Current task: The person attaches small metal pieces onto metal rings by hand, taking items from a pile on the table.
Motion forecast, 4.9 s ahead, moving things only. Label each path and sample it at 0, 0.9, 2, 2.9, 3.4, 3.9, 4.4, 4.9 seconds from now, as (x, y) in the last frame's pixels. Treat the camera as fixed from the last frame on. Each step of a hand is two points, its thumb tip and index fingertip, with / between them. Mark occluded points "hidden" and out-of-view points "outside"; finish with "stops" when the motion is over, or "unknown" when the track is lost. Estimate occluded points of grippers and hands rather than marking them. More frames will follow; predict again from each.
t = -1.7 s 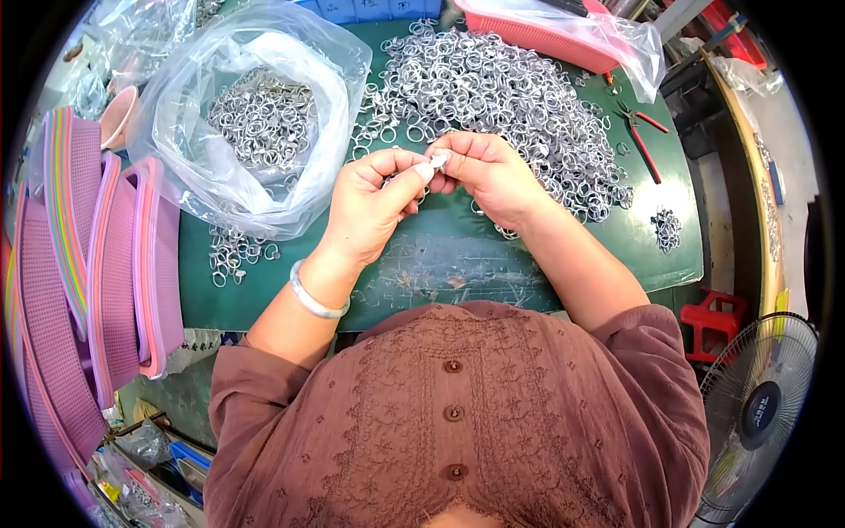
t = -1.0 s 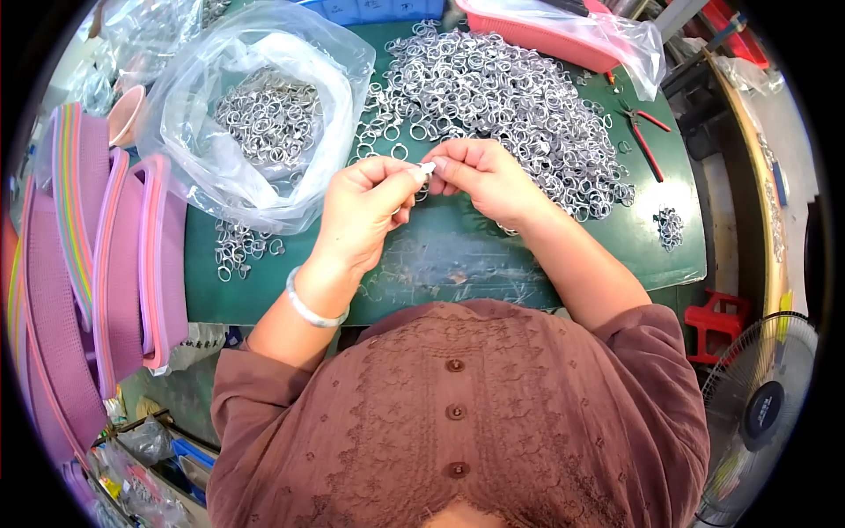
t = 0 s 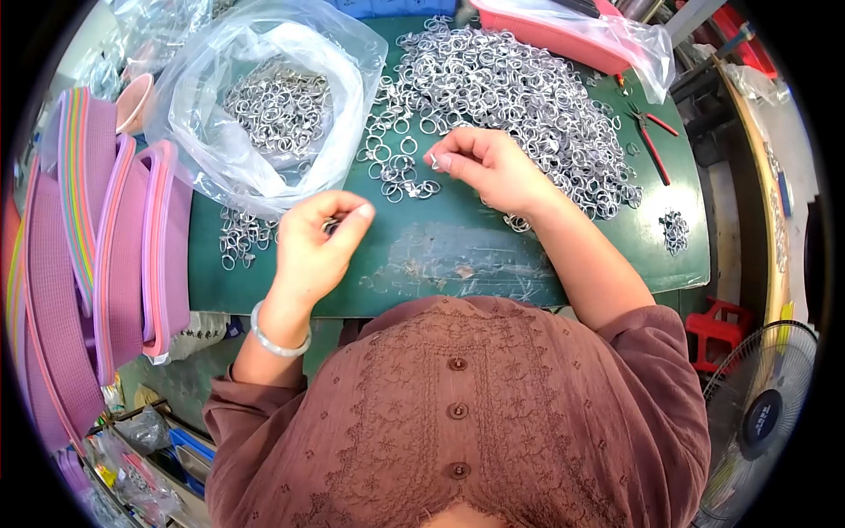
silver metal ring: (434, 162) (451, 147) hidden hidden hidden hidden hidden hidden
bunch of silver rings: (330, 224) (400, 158) (391, 149) (400, 182) (404, 186) (397, 174) (393, 168) (385, 151)
silver metal ring: hidden hidden (431, 187) (439, 143) (437, 148) (428, 137) (412, 133) hidden
left hand: (365, 211)/(366, 211) (445, 144)/(444, 152) (378, 122)/(407, 120) (416, 146)/(431, 155) (423, 149)/(430, 152) (410, 134)/(428, 142) (399, 129)/(424, 133) (375, 127)/(408, 118)
right hand: (440, 165)/(438, 167) (456, 157)/(451, 150) (450, 178)/(443, 168) (453, 159)/(450, 146) (454, 167)/(447, 152) (459, 152)/(456, 130) (460, 152)/(455, 133) (442, 194)/(433, 188)

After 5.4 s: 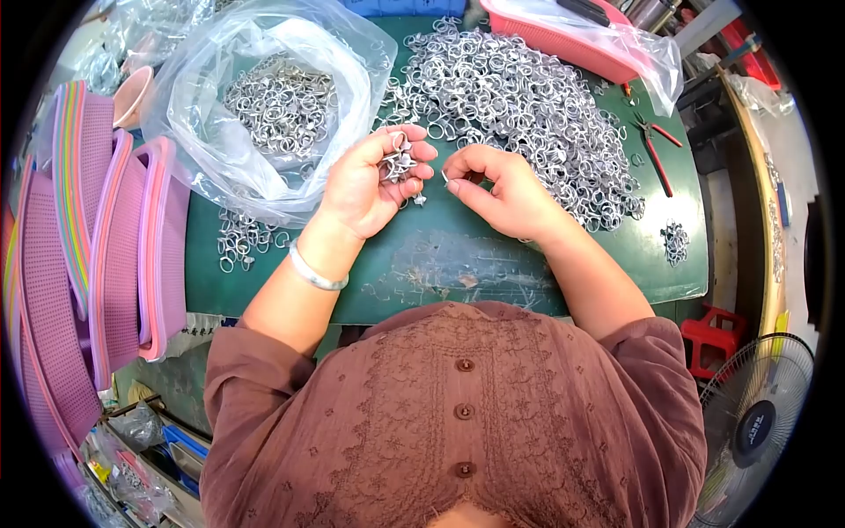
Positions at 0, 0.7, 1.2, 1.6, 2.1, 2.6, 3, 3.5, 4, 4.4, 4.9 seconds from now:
bunch of silver rings: (397, 160) (414, 184) (409, 168) (412, 178) (411, 178) (429, 185) (432, 183) (436, 184) (444, 195) (444, 199) (430, 191)
silver metal ring: (448, 181) (455, 157) (450, 155) (431, 146) (429, 146) (468, 150) (467, 155) hidden hidden hidden hidden
silver metal ring: hidden hidden hidden hidden hidden hidden hidden hidden (461, 173) (465, 156) (440, 153)
left hand: (396, 135)/(415, 133) (428, 151)/(439, 156) (441, 160)/(444, 162) (419, 142)/(438, 153) (416, 141)/(434, 154) (414, 137)/(459, 162) (416, 141)/(459, 157) (422, 142)/(463, 152) (431, 146)/(469, 156) (445, 155)/(470, 169) (429, 143)/(454, 162)
right hand: (456, 186)/(455, 179) (460, 168)/(453, 158) (463, 167)/(458, 157) (475, 155)/(469, 133) (466, 163)/(463, 139) (474, 152)/(468, 142) (476, 153)/(461, 142) (459, 171)/(452, 160) (465, 152)/(451, 147) (477, 144)/(460, 136) (477, 151)/(458, 145)

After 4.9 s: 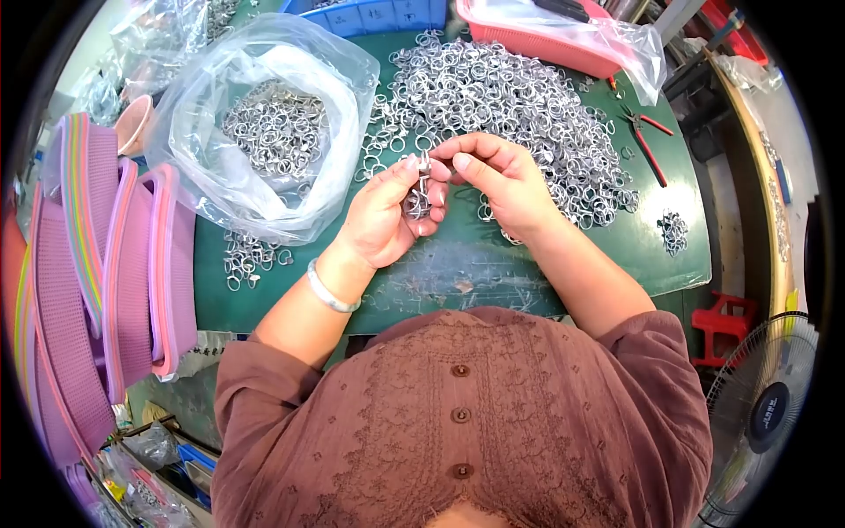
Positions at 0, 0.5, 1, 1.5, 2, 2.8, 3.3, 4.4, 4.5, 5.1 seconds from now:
bunch of silver rings: (417, 202) (367, 163) (367, 177) (374, 175) (386, 197) (359, 159) (364, 176) (390, 188) (379, 183) (378, 188)
silver metal ring: (424, 165) (343, 165) hidden hidden hidden hidden hidden hidden hidden hidden
silver metal ring: hidden (412, 217) (416, 219) (431, 187) (415, 164) hidden hidden hidden hidden hidden
silver metal ring: hidden hidden hidden hidden hidden (410, 197) (412, 201) (424, 176) (426, 168) (390, 154)
left hand: (412, 156)/(438, 173) (325, 126)/(373, 127) (367, 140)/(382, 140) (414, 172)/(412, 163) (402, 157)/(413, 168) (341, 134)/(372, 132) (365, 137)/(380, 145) (429, 189)/(427, 165) (418, 173)/(419, 165) (381, 145)/(407, 159)
right hand: (459, 160)/(440, 156) (438, 200)/(428, 190) (420, 219)/(417, 211) (439, 192)/(432, 181) (444, 170)/(435, 156) (432, 187)/(421, 178) (422, 197)/(423, 194) (441, 180)/(442, 172) stops

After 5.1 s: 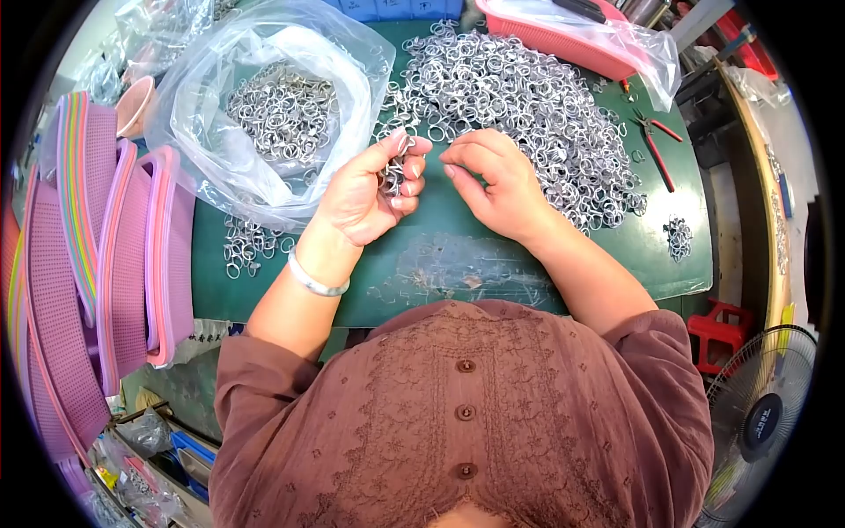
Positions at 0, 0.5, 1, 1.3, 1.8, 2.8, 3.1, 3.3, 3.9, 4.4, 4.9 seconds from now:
bunch of silver rings: (391, 177) (368, 152) (367, 163) (386, 179) (409, 178) (412, 186) (415, 192) (412, 188) (406, 178) (398, 179) (392, 174)
silver metal ring: hidden (416, 154) (415, 156) (439, 159) (453, 169) (449, 175) (448, 174) (445, 172) (448, 172) (416, 151) (404, 142)
left hand: (397, 132)/(422, 148) (356, 119)/(383, 122) (365, 119)/(378, 135) (406, 140)/(412, 144) (448, 185)/(452, 160) (449, 187)/(446, 169) (438, 183)/(444, 166) (439, 181)/(441, 165) (440, 170)/(437, 161) (405, 141)/(419, 154) (396, 137)/(410, 148)
right hand: (453, 170)/(453, 162) (443, 174)/(441, 167) (426, 178)/(426, 174) (446, 168)/(447, 155) (459, 179)/(441, 127) (460, 182)/(465, 100) (457, 179)/(463, 103) (456, 179)/(464, 105) (463, 175)/(468, 105) (471, 155)/(473, 105) (467, 160)/(463, 122)

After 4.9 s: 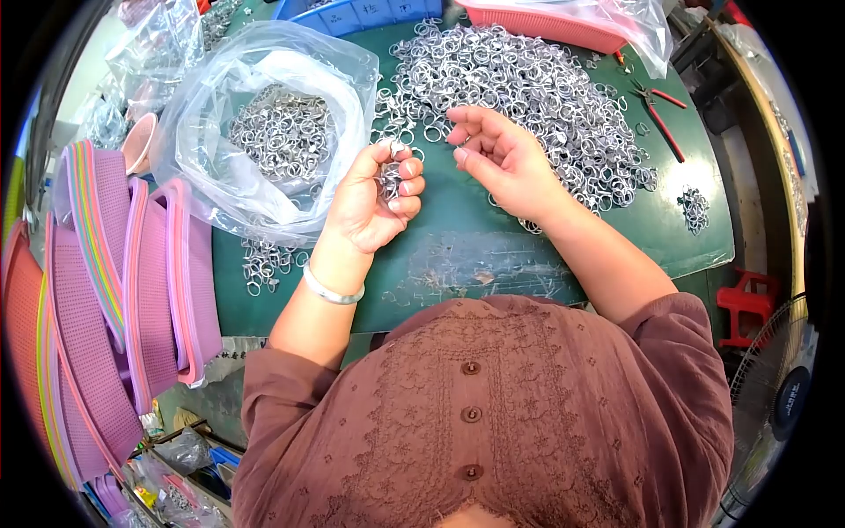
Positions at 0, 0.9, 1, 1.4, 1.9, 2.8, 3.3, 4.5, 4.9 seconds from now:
silver metal ring: hidden (414, 160) (414, 160) (440, 172) (443, 172) (394, 150) (362, 176) hidden hidden
silver metal ring: hidden hidden hidden hidden hidden hidden hidden (423, 166) (411, 152)
left hand: (387, 145)/(402, 153) (364, 134)/(366, 125) (385, 145)/(387, 137) (444, 184)/(436, 178) (449, 188)/(434, 176) (376, 139)/(399, 157) (349, 145)/(364, 138) (411, 165)/(416, 174) (399, 157)/(416, 159)
right hand: (461, 157)/(451, 120) (425, 177)/(423, 167) (425, 174)/(424, 168) (451, 172)/(444, 155) (456, 169)/(446, 135) (450, 170)/(440, 144) (421, 184)/(411, 173) (435, 175)/(425, 164) (442, 166)/(433, 131)

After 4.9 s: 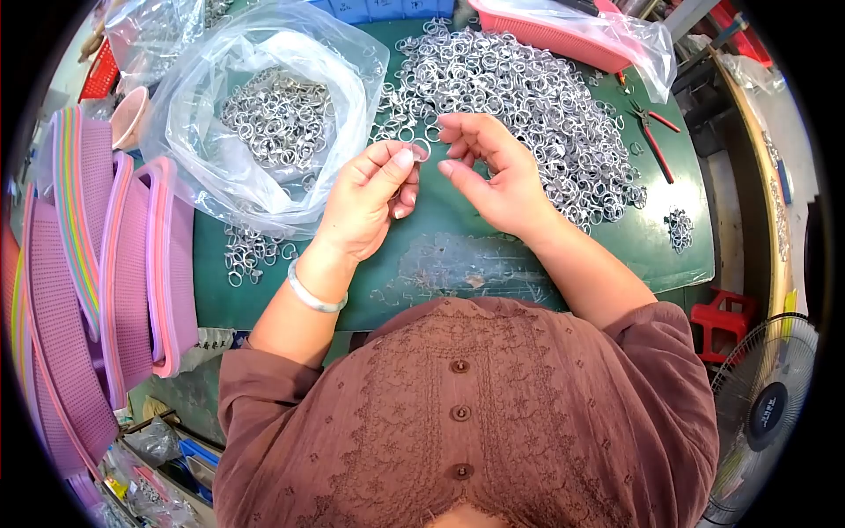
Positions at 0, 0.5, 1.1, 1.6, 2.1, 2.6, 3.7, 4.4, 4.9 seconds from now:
small bunch of silver rings: hidden hidden (360, 167) (378, 177) (386, 179) (395, 180) (369, 177) (389, 195) (378, 193)
silver metal ring: hidden hidden (407, 190) (424, 167) (428, 167) (433, 166) hidden hidden hidden
silver metal ring: hidden hidden hidden hidden hidden hidden (416, 200) (429, 175) (404, 156)
left hand: (406, 154)/(422, 158) (409, 161)/(424, 157) (344, 135)/(375, 129) (417, 163)/(421, 168) (412, 161)/(418, 169) (433, 173)/(432, 164) (375, 150)/(396, 137) (431, 187)/(427, 167) (387, 145)/(400, 161)
right hand: (447, 168)/(443, 131) (453, 161)/(445, 136) (420, 194)/(409, 184) (432, 169)/(426, 167) (429, 184)/(424, 160) (442, 165)/(436, 154) (426, 198)/(424, 189) (442, 184)/(445, 175) (446, 169)/(448, 156)

